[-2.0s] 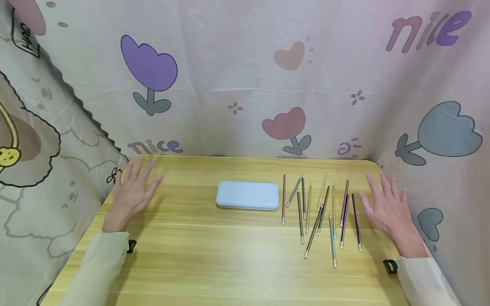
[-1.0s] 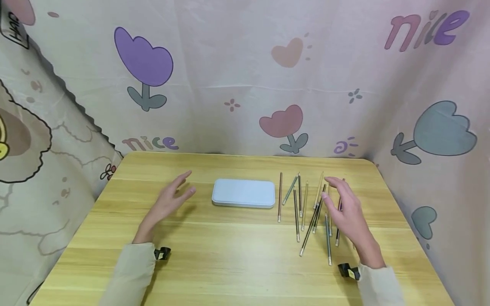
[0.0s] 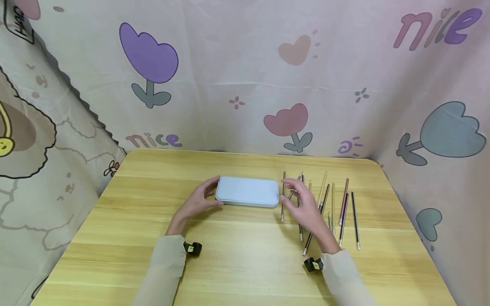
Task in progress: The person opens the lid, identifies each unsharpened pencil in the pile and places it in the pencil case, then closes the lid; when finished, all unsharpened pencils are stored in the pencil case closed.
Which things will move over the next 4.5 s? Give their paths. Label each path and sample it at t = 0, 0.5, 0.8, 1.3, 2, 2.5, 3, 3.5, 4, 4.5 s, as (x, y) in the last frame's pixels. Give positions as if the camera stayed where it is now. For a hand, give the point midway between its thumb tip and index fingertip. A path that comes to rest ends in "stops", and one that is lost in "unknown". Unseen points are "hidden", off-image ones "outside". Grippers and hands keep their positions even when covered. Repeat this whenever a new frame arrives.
right hand: (277, 190) (255, 196) (249, 201) (249, 205) (246, 204) (247, 202) (246, 198) (246, 200) (247, 192) (261, 172)

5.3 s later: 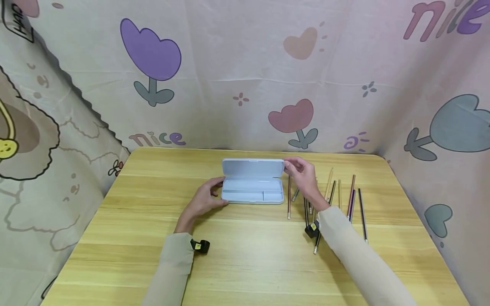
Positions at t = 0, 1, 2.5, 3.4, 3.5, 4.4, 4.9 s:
right hand: (281, 162) (279, 160) (289, 167) (318, 202) (321, 204) (341, 221) (343, 223)

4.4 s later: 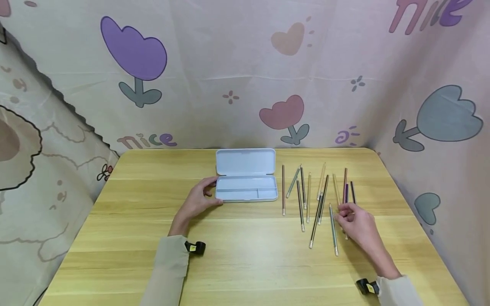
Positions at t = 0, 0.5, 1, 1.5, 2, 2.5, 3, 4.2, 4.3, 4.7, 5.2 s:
yellow unsharpened pencil: (337, 200) (334, 199) (339, 194) (316, 190) (301, 188) (284, 185) (268, 180) (244, 186) (244, 186) stops
right hand: (335, 216) (337, 217) (344, 213) (336, 204) (322, 197) (309, 189) (293, 182) (266, 186) (266, 186) (267, 188) (279, 184)

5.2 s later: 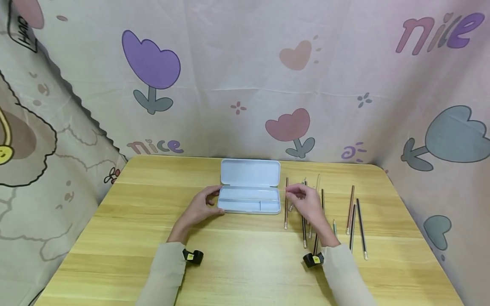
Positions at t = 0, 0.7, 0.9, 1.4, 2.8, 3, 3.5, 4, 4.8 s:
red unsharpened pencil: (286, 202) (286, 202) (286, 202) (285, 205) (297, 194) (298, 193) (302, 188) (297, 188) (257, 193)
right hand: (283, 194) (282, 219) (281, 223) (285, 225) (313, 201) (316, 199) (329, 192) (325, 191) (281, 191)

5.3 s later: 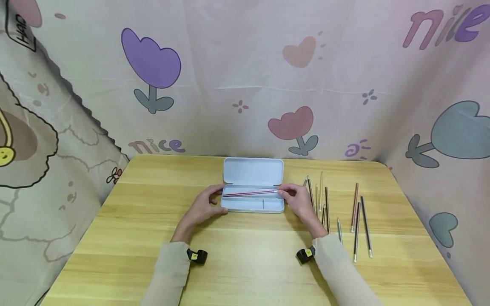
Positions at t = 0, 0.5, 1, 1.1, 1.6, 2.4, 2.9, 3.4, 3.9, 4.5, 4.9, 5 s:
dark blue unsharpened pencil: (366, 226) (366, 226) (366, 226) (366, 226) (366, 226) (366, 226) (366, 226) (366, 225) (361, 210) (341, 201) (327, 202) (323, 203)
right hand: (274, 192) (276, 193) (293, 194) (297, 196) (320, 205) (365, 226) (365, 234) (368, 236) (370, 226) (352, 215) (340, 213) (336, 212)

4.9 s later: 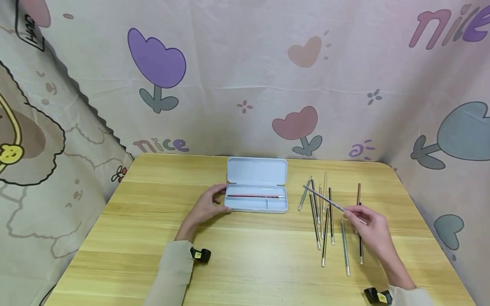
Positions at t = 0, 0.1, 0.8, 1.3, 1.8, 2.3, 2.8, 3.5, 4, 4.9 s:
dark blue unsharpened pencil: (331, 202) (327, 204) (309, 192) (294, 189) (278, 185) (265, 185) (257, 189) (255, 189) (256, 193) (256, 193)
right hand: (344, 214) (340, 212) (326, 198) (313, 196) (299, 192) (289, 187) (279, 190) (277, 191) (282, 192) (323, 201)

